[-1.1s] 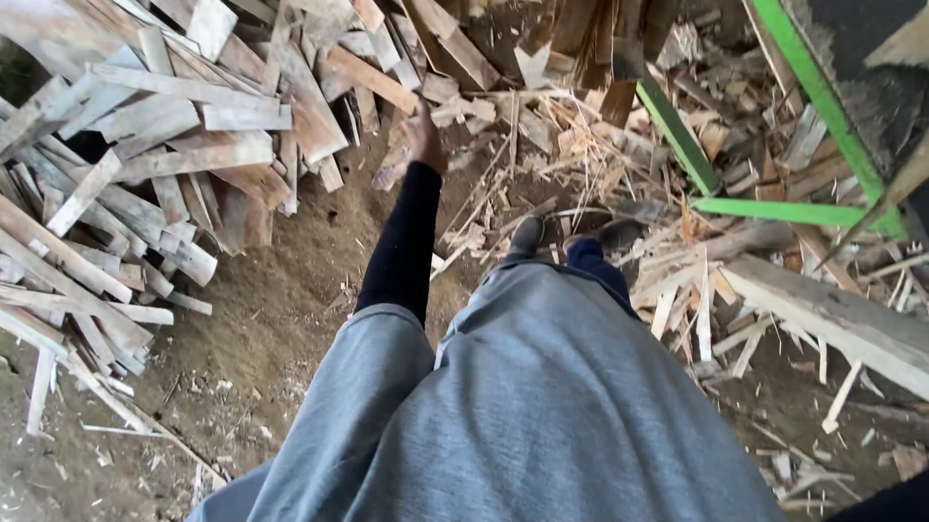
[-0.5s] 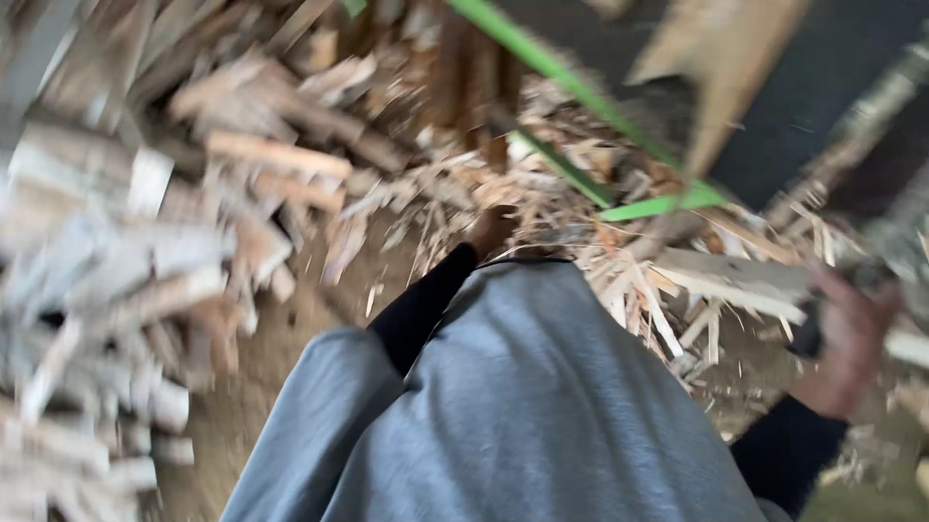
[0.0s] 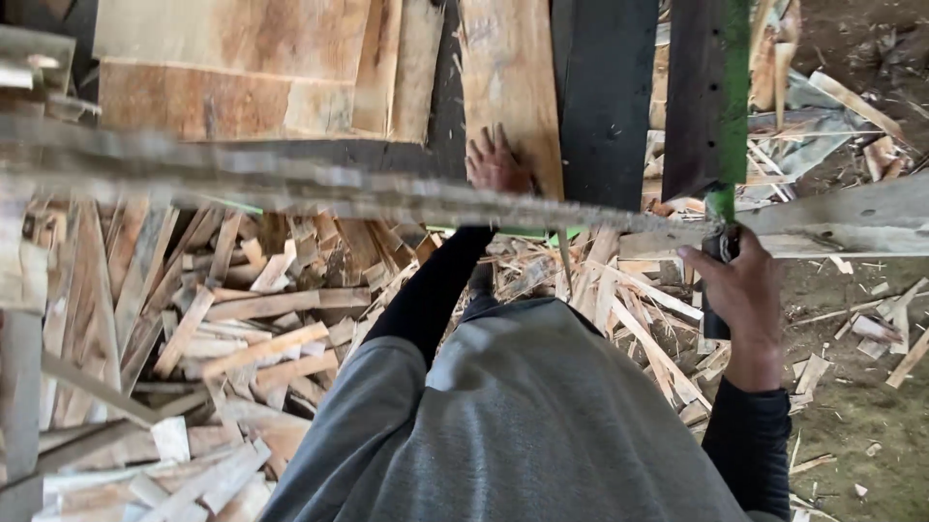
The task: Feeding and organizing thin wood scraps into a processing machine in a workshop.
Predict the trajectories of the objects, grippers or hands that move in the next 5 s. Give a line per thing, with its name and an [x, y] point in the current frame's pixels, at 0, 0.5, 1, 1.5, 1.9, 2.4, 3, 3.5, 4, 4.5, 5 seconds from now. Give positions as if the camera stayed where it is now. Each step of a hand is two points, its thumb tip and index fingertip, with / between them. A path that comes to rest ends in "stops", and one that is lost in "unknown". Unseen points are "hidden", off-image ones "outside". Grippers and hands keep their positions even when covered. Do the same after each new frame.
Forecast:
long wood veneer strip with a jagged pointed end: [509, 80] [507, 55] [505, 39] [489, 30] [538, 21] [588, 66] [606, 69] [611, 73] [596, 54] [495, 97] [449, 104]
green cutter lever with blade and black handle: [711, 94] [696, 72] [712, 63] [741, 93] [745, 102] [721, 103] [693, 95] [679, 116] [702, 97] [703, 97] [694, 85]
left hand: [528, 147]/[506, 119] [564, 146]/[533, 101] [554, 184]/[543, 135] [520, 158]/[495, 130] [508, 138]/[512, 145] [547, 156]/[538, 122] [565, 137]/[561, 107] [568, 124]/[568, 100] [556, 108]/[556, 86] [401, 199]/[402, 185] [458, 123]/[481, 127]
right hand: [681, 246]/[714, 240] [676, 250]/[703, 243] [670, 239]/[698, 237] [694, 263]/[726, 257] [694, 274]/[727, 269] [673, 268]/[702, 242] [659, 265]/[689, 250] [635, 270]/[661, 253] [664, 256]/[693, 249] [671, 266]/[699, 255] [673, 251]/[692, 243]

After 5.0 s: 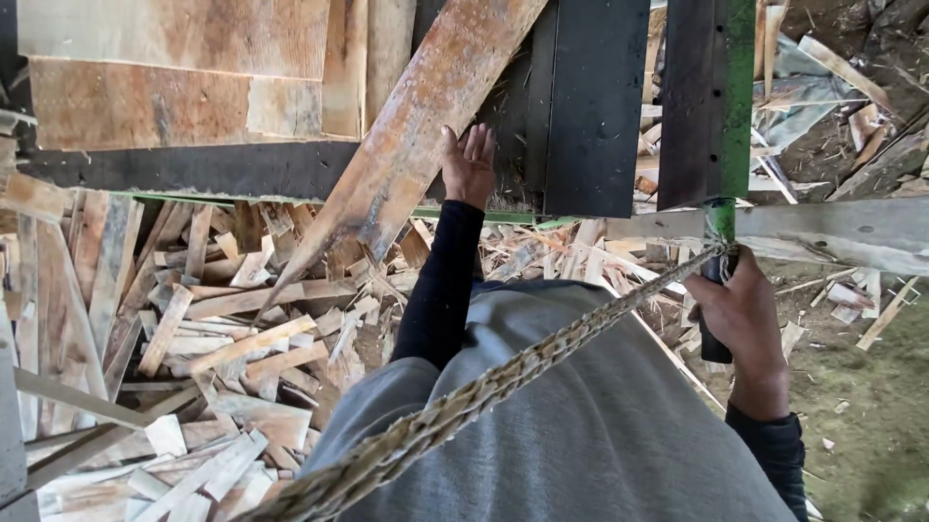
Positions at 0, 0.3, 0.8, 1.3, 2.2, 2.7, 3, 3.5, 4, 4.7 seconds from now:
long wood veneer strip with a jagged pointed end: [431, 101] [438, 93] [440, 113] [431, 96] [411, 43] [514, 79] [550, 95] [527, 61] [443, 96] [340, 149]
green cutter lever with blade and black handle: [711, 101] [722, 108] [729, 130] [775, 151] [735, 102] stops
left hand: [445, 132]/[470, 131] [448, 128]/[453, 119] [400, 162]/[403, 165] [396, 118]/[400, 119] [374, 34]/[382, 37] [485, 96]/[497, 71] [521, 143]/[520, 130] [455, 132]/[458, 124] [315, 155]/[332, 133] [330, 170]/[336, 163]
right hand: [689, 277]/[708, 265] [689, 281]/[713, 269] [688, 283]/[699, 270] [731, 289]/[756, 268] [666, 299]/[683, 299] [562, 254]/[560, 248] [548, 242]/[548, 214] [541, 175]/[569, 146] [547, 89]/[539, 87] [494, 192]/[487, 180]

